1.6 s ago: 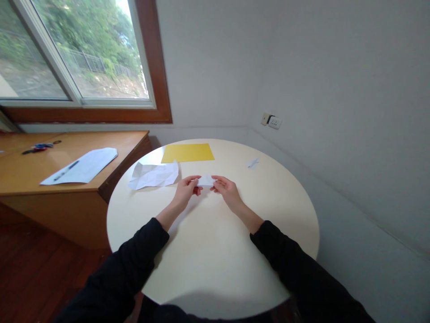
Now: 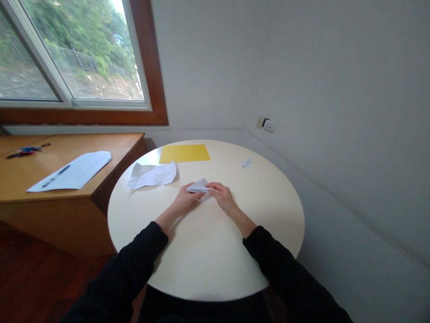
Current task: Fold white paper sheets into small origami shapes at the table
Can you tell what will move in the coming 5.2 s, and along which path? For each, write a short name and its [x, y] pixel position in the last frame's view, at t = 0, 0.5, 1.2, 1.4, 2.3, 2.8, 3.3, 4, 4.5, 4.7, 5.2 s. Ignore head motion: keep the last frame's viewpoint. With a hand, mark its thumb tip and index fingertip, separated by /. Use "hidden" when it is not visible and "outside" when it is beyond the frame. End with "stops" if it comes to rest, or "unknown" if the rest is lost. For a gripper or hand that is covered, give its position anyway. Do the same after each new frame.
white square origami paper: [199, 187] [201, 188] [201, 187] [202, 186] [205, 186] [207, 183] [206, 182] [206, 182] [206, 187] [205, 188] [202, 186]
left hand: [205, 193]/[203, 189] [205, 197]/[204, 191] [209, 196]/[204, 188] [208, 195]/[205, 187] [205, 190]/[201, 177] [204, 190]/[201, 183] [202, 190]/[202, 184] [203, 187]/[202, 186] [204, 190]/[201, 185] [203, 189]/[198, 187] [199, 184]/[197, 187]
right hand: [210, 190]/[206, 187] [208, 188]/[208, 187] [208, 189]/[211, 190] [208, 189]/[212, 189] [206, 190]/[207, 189] [207, 189]/[211, 179] [209, 189]/[211, 183] [214, 182]/[210, 184] [209, 189]/[209, 189] [208, 191]/[209, 192] [210, 191]/[210, 193]

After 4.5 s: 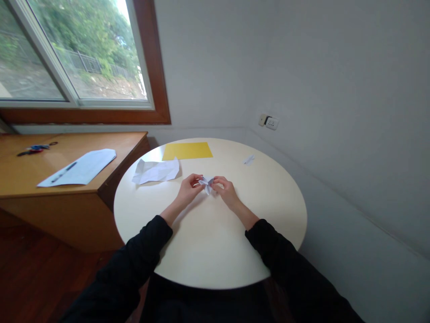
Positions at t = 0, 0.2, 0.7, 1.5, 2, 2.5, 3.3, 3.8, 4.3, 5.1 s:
right hand: [211, 184]/[211, 185] [210, 187]/[211, 188] [212, 186]/[212, 189] [209, 188]/[212, 181] [207, 189]/[209, 185] [209, 187]/[209, 185] [210, 184]/[210, 185] [214, 180]/[213, 181] [216, 179]/[213, 176] [214, 185]/[217, 180]

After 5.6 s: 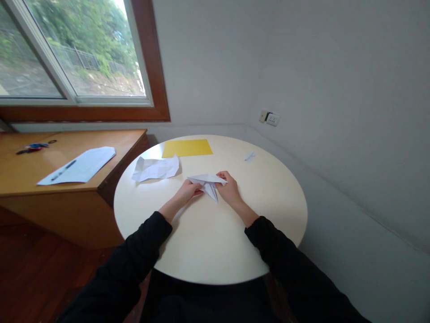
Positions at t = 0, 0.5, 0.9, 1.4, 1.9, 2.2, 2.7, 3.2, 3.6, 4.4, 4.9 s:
left hand: [205, 188]/[206, 182] [201, 187]/[203, 183] [198, 184]/[199, 183] [194, 178]/[193, 180] [197, 175]/[194, 174] [208, 189]/[206, 188] [203, 193]/[202, 192] [196, 181]/[192, 176] [191, 174]/[188, 177] [205, 191]/[204, 186] [208, 195]/[207, 186]
right hand: [216, 182]/[216, 177] [217, 181]/[217, 176] [220, 178]/[218, 181] [220, 177]/[218, 175] [220, 176]/[221, 172] [224, 175]/[225, 170] [224, 177]/[224, 173] [227, 173]/[228, 180] [226, 175]/[225, 179] [224, 181]/[219, 169] [212, 188]/[208, 181]

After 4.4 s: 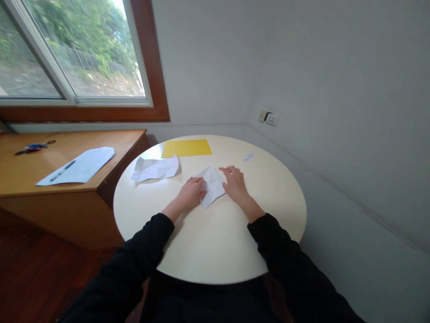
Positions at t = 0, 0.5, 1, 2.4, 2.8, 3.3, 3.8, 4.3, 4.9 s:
white square origami paper: [212, 186] [210, 189] [209, 191] hidden [210, 191] [210, 189] [211, 182] [167, 154] [154, 161]
left hand: [206, 192]/[205, 187] [210, 196]/[208, 187] [210, 203]/[207, 184] unknown
right hand: [225, 181]/[220, 170] [213, 189]/[209, 181] [210, 196]/[211, 181] unknown

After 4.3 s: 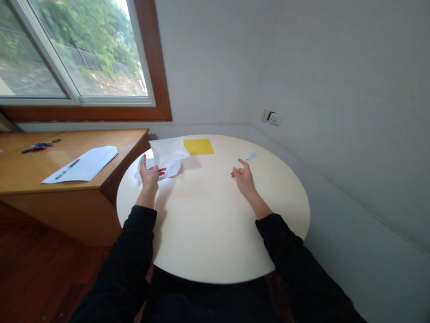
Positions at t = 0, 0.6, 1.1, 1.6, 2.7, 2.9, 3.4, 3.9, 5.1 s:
white square origami paper: [168, 152] [155, 158] [159, 164] [156, 162] [152, 163] stops
narrow folded white paper: [252, 156] [252, 156] [252, 156] [252, 156] [251, 154] [250, 152] [234, 143] [214, 172] [206, 177]
left hand: [158, 167]/[144, 155] [157, 172]/[154, 165] [155, 167]/[151, 163] [161, 167]/[159, 163] [168, 169]/[168, 163] [169, 169]/[169, 163] [182, 166]/[184, 165] [207, 171]/[208, 168] [201, 170]/[201, 177]
right hand: [233, 168]/[237, 160] [233, 170]/[233, 164] [244, 171]/[241, 167] [243, 166]/[246, 164] [240, 160]/[246, 156] [242, 160]/[247, 157] [243, 154]/[240, 152] [224, 174]/[226, 173] [212, 176]/[210, 175]

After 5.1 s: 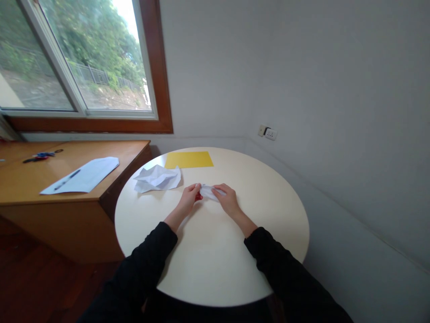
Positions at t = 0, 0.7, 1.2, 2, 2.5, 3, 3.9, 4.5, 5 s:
narrow folded white paper: [209, 192] [213, 198] [212, 202] [211, 203] [213, 206] [212, 208] [215, 206] [214, 204] [213, 202]
left hand: [203, 184]/[202, 190] [207, 189]/[207, 188] [206, 189]/[205, 187] [204, 188]/[200, 181] [206, 190]/[203, 183] [207, 190]/[204, 187] [210, 198]/[210, 189] [205, 190]/[209, 188] [204, 191]/[208, 188]
right hand: [213, 190]/[211, 189] [212, 190]/[213, 192] [213, 191]/[211, 181] [212, 195]/[204, 196] [217, 187]/[214, 185] [207, 197]/[206, 190] [213, 188]/[212, 191] [213, 187]/[213, 189] [213, 190]/[208, 186]

